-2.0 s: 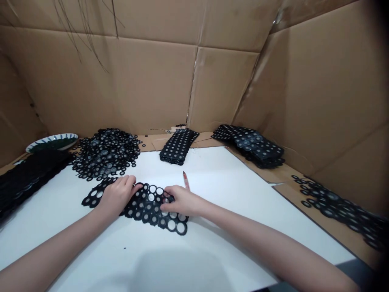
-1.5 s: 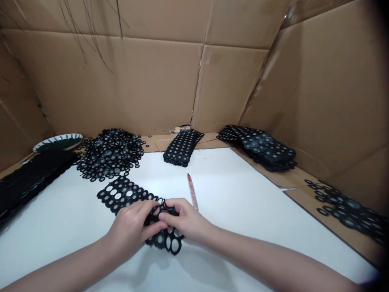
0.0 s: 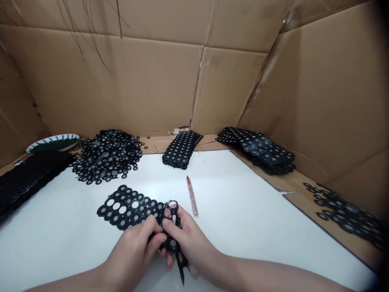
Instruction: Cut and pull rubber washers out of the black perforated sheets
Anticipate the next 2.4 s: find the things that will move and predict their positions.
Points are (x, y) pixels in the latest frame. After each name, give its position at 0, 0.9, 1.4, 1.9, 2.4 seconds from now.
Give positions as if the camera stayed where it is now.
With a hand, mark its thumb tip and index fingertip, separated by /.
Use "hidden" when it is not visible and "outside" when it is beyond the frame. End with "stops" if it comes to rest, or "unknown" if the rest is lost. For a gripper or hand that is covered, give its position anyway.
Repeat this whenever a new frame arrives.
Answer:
left hand: (162, 232)/(157, 246) (164, 225)/(154, 225) (151, 207)/(149, 223) (141, 198)/(147, 198) (163, 230)/(157, 212)
right hand: (161, 215)/(165, 218) (161, 212)/(162, 219) (162, 221)/(158, 217) (163, 222)/(160, 210) (162, 216)/(161, 222)

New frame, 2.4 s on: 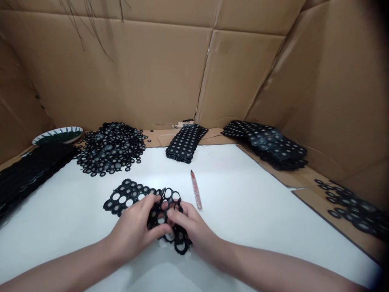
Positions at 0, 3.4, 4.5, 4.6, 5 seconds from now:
black perforated rubber sheet: (154, 209) (164, 209) (162, 208) (165, 212) (170, 218)
left hand: (167, 222)/(161, 205) (130, 169)/(133, 170) (118, 124)/(116, 122) (118, 125)/(114, 121) (120, 123)/(108, 117)
right hand: (167, 209)/(166, 215) outside/(195, 272) (175, 228)/(173, 197) (186, 234)/(184, 200) (184, 222)/(188, 209)

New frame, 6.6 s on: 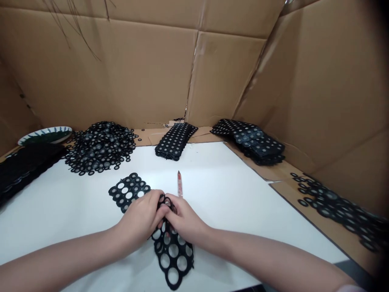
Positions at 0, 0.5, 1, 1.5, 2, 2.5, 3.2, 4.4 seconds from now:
black perforated rubber sheet: (160, 225) (158, 217) (157, 223) (154, 225) (157, 228) (157, 229) (157, 222) (165, 221)
small bunch of black rubber washers: (121, 167) (124, 166) hidden hidden hidden hidden hidden (121, 178)
left hand: (164, 202)/(164, 202) (127, 167)/(131, 167) (145, 194)/(151, 190) (149, 199)/(154, 195) (157, 204)/(155, 199) (159, 204)/(156, 204) (146, 202)/(148, 208) (126, 171)/(130, 176)
right hand: (159, 205)/(157, 210) (161, 200)/(164, 204) (159, 207)/(162, 203) (156, 209)/(155, 202) (156, 208)/(153, 209) (157, 210)/(151, 208) (160, 207)/(159, 214) (160, 211)/(163, 208)

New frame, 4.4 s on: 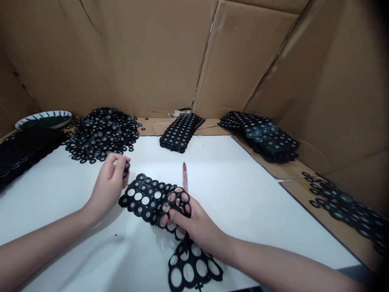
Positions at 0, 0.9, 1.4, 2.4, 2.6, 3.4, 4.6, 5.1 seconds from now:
black perforated rubber sheet: (173, 217) (168, 235) (175, 227) (171, 232) (173, 231) (170, 232) (163, 244) (165, 250)
small bunch of black rubber washers: (126, 170) hidden hidden hidden hidden hidden (131, 187) hidden
left hand: (131, 163)/(135, 167) (169, 192)/(166, 202) (153, 171)/(152, 182) (163, 203)/(160, 206) (160, 195)/(159, 209) (156, 200)/(155, 209) (141, 178)/(144, 176) (164, 214)/(162, 202)
right hand: (167, 206)/(170, 203) (165, 214)/(157, 205) (169, 201)/(169, 200) (167, 205)/(160, 205) (165, 205)/(162, 204) (160, 209)/(162, 208) (155, 226)/(156, 212) (158, 218)/(151, 207)

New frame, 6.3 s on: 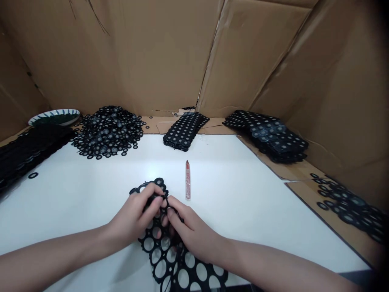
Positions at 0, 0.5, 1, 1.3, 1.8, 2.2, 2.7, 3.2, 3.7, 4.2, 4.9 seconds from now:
black perforated rubber sheet: (168, 247) (173, 236) (174, 237) (173, 240) (175, 241) (180, 242) (182, 243) (184, 243) (185, 242) stops
left hand: (162, 202)/(164, 201) (65, 161)/(63, 158) (38, 173)/(37, 179) (57, 165)/(55, 165) (95, 136)/(80, 132) (91, 135)/(80, 129) (105, 140)/(103, 135) (163, 175)/(166, 179) (166, 188)/(171, 187) (144, 169)/(150, 165) (166, 184)/(168, 193)
right hand: (166, 208)/(161, 215) (172, 198)/(170, 204) (172, 200)/(169, 205) (173, 201)/(169, 206) (174, 203)/(170, 201) (173, 196)/(174, 204) (171, 199)/(173, 201) (173, 201)/(170, 197) (172, 201)/(166, 191) (178, 204)/(168, 191) (176, 198)/(172, 199)

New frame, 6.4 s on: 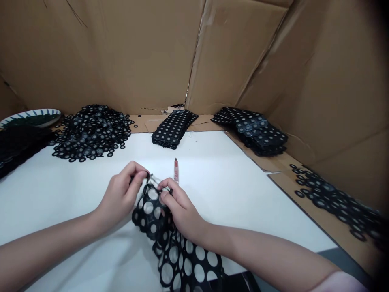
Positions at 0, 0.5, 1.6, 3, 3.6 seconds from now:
black perforated rubber sheet: (173, 242) (176, 247) (172, 251) (174, 250) (177, 239)
small bunch of black rubber washers: (148, 175) (144, 176) hidden hidden (128, 175)
left hand: (137, 164)/(137, 171) (142, 177)/(144, 177) (154, 194)/(157, 194) (155, 195)/(153, 202) (130, 174)/(133, 170)
right hand: (163, 194)/(161, 194) (155, 192)/(160, 199) (155, 198)/(157, 200) (157, 193)/(159, 192) (169, 178)/(169, 177)

